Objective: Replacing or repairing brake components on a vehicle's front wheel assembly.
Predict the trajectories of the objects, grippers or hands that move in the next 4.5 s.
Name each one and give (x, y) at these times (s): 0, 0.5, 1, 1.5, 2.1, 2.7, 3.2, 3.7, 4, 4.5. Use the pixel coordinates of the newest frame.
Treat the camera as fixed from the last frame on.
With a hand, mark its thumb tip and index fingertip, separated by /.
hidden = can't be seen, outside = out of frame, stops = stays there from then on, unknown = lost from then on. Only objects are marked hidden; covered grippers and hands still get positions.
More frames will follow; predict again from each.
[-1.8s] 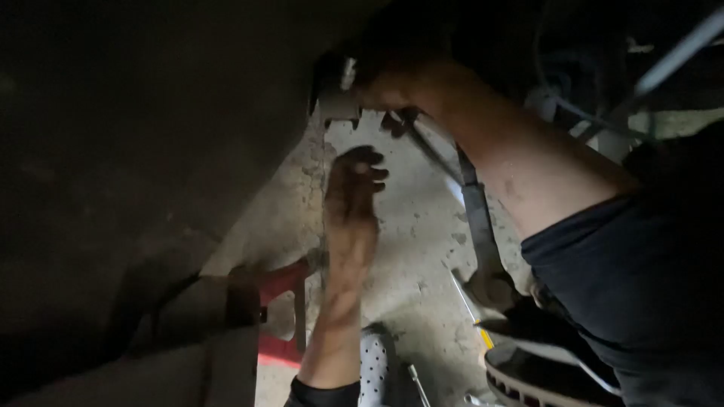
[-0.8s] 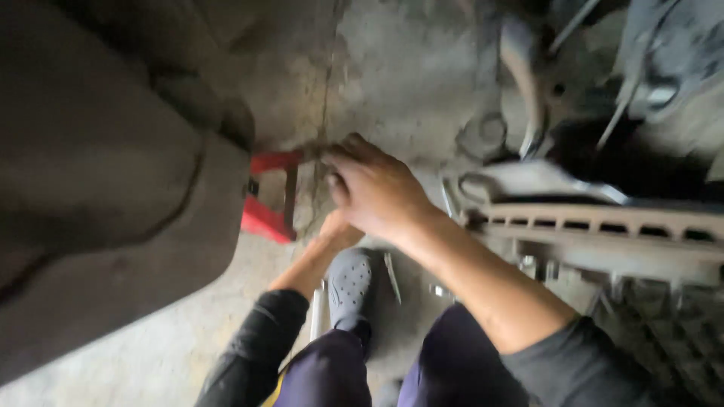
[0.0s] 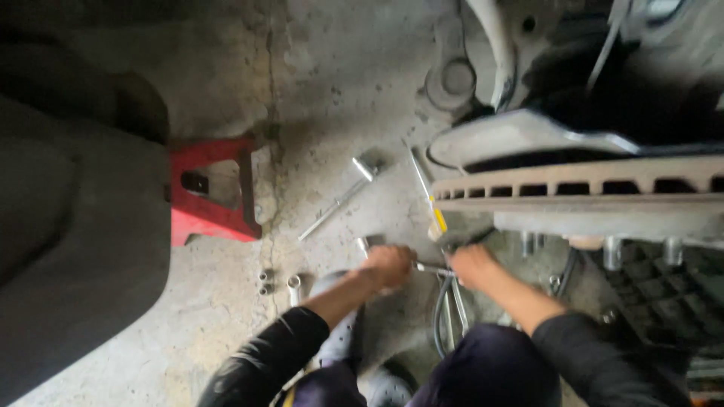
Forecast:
metal ring wrench: (437, 269) (442, 254) (307, 165) hidden hidden hidden hidden hidden hidden hidden
left hand: (406, 269)/(412, 261) (411, 278)/(423, 257) (348, 164)/(364, 126) outside outside outside outside outside outside outside
right hand: (467, 273)/(460, 263) (474, 272)/(459, 252) (369, 231)/(370, 182) (304, 41)/outside outside outside outside outside outside outside

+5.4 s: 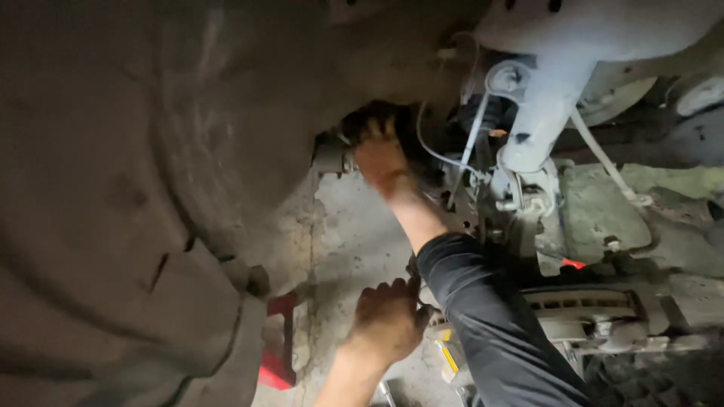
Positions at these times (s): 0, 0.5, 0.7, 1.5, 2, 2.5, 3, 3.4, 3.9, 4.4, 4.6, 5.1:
left hand: (429, 312)/(415, 274) (419, 327)/(412, 271) (424, 344)/(415, 279) (443, 359)/(426, 300) (453, 350)/(431, 311) (449, 339)/(428, 310) (449, 345)/(430, 308) (448, 346)/(431, 300) (446, 359)/(427, 310) (459, 350)/(430, 297) (448, 339)/(431, 303) (449, 348)/(429, 306)
right hand: (365, 157)/(366, 143) (369, 146)/(372, 140) (369, 148)/(370, 139) (366, 156)/(368, 157) (345, 153)/(348, 144) (368, 145)/(374, 133) (323, 141)/(335, 136) (374, 156)/(381, 155) (361, 152)/(362, 151) (357, 153)/(366, 145) (369, 151)/(375, 149) (349, 147)/(351, 145)

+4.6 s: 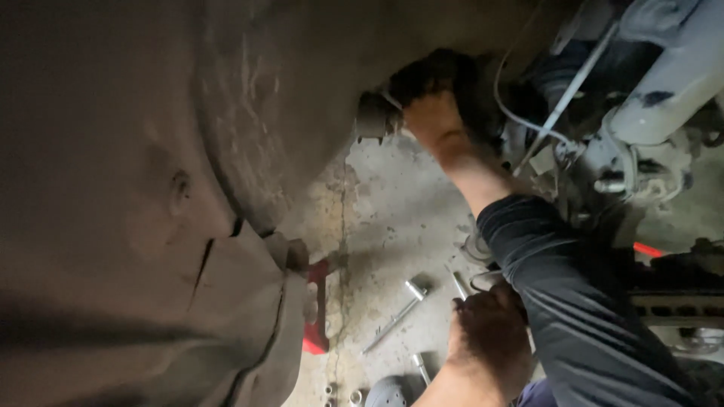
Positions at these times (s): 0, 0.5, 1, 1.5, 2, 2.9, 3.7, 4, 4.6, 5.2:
left hand: (523, 336)/(499, 294) (523, 344)/(496, 296) (523, 356)/(506, 314) (532, 354)/(504, 302) (531, 351)/(510, 307) (528, 341)/(506, 300) (526, 339)/(502, 290) (532, 358)/(507, 305) (527, 346)/(516, 315) (524, 365)/(509, 317)
right hand: (417, 118)/(423, 116) (395, 115)/(396, 112) (415, 120)/(419, 113) (418, 114)/(421, 113) (402, 111)/(402, 94) (411, 114)/(425, 106) (396, 131)/(396, 114) (415, 114)/(406, 93) (408, 116)/(411, 114) (415, 123)/(422, 112)

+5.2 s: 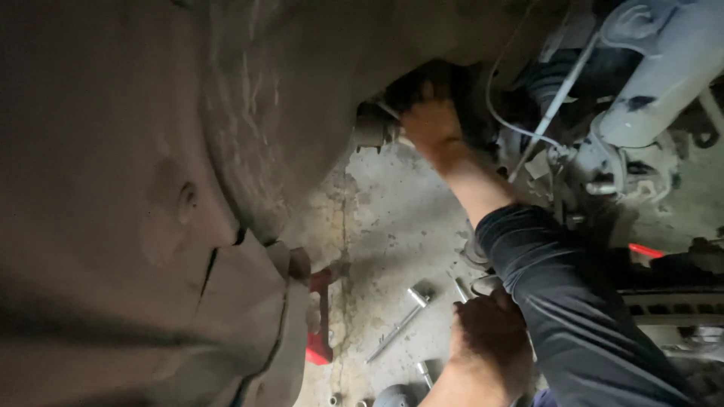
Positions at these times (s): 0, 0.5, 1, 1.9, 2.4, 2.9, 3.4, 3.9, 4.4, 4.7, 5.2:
left hand: (522, 359)/(507, 313) (520, 344)/(505, 303) (521, 338)/(501, 294) (493, 348)/(471, 317) (505, 335)/(479, 298) (516, 342)/(497, 311) (527, 368)/(502, 309) (523, 346)/(501, 301) (532, 343)/(504, 296) (491, 328)/(527, 281) (453, 302)/(516, 289)
right hand: (410, 122)/(417, 111) (408, 121)/(419, 108) (418, 130)/(425, 118) (366, 127)/(368, 116) unknown

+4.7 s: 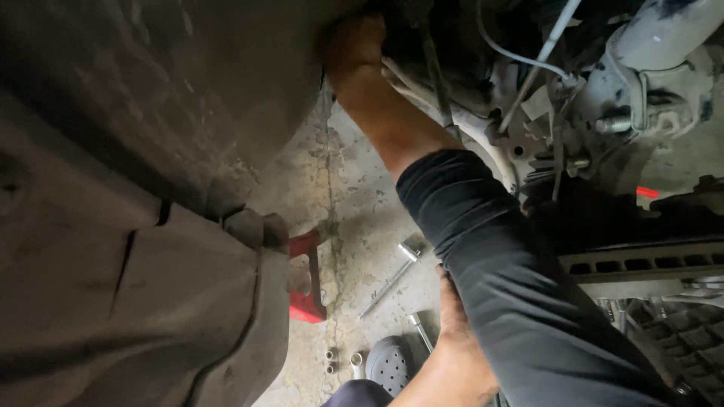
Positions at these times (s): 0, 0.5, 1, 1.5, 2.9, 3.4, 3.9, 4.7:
left hand: (466, 285)/(502, 236) (427, 261)/(492, 243) (481, 274)/(515, 266) (498, 301)/(482, 273) (499, 300)/(484, 262) (499, 298)/(480, 267) (516, 305)/(480, 239) (508, 308)/(487, 262)
right hand: (337, 56)/(343, 49) (337, 60)/(342, 57) (362, 60)/(370, 49) (399, 69)/(400, 65) (394, 74)/(395, 72) (389, 79)/(387, 73) (377, 61)/(382, 61) (371, 64)/(372, 62)

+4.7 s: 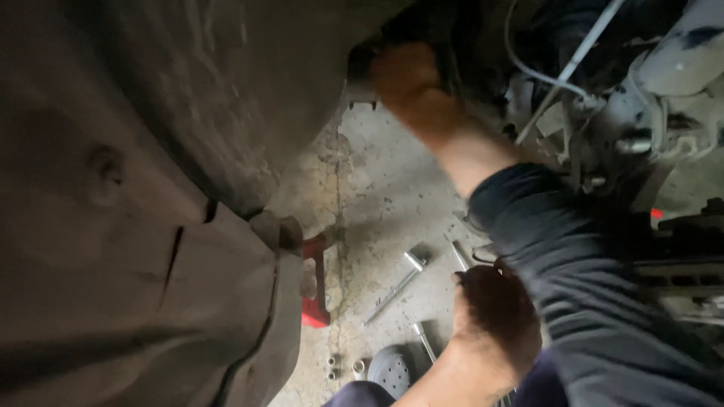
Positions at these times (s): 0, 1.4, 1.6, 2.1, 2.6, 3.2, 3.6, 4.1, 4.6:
metal ring wrench: hidden (398, 59) (396, 60) (391, 58) (387, 56) (404, 59) (386, 47) (408, 59) (399, 63)
left hand: (525, 321)/(502, 275) (519, 318)/(502, 267) (523, 309)/(500, 263) (522, 309)/(503, 262) (528, 311)/(506, 269) (525, 304)/(503, 271) (525, 318)/(507, 280) stops
right hand: (388, 79)/(389, 76) (412, 77)/(422, 71) (418, 77)/(424, 72) (371, 69)/(370, 59) (415, 74)/(420, 69) (427, 61)/(432, 56) (392, 58)/(401, 57) (422, 73)/(429, 71) (401, 80)/(417, 63)

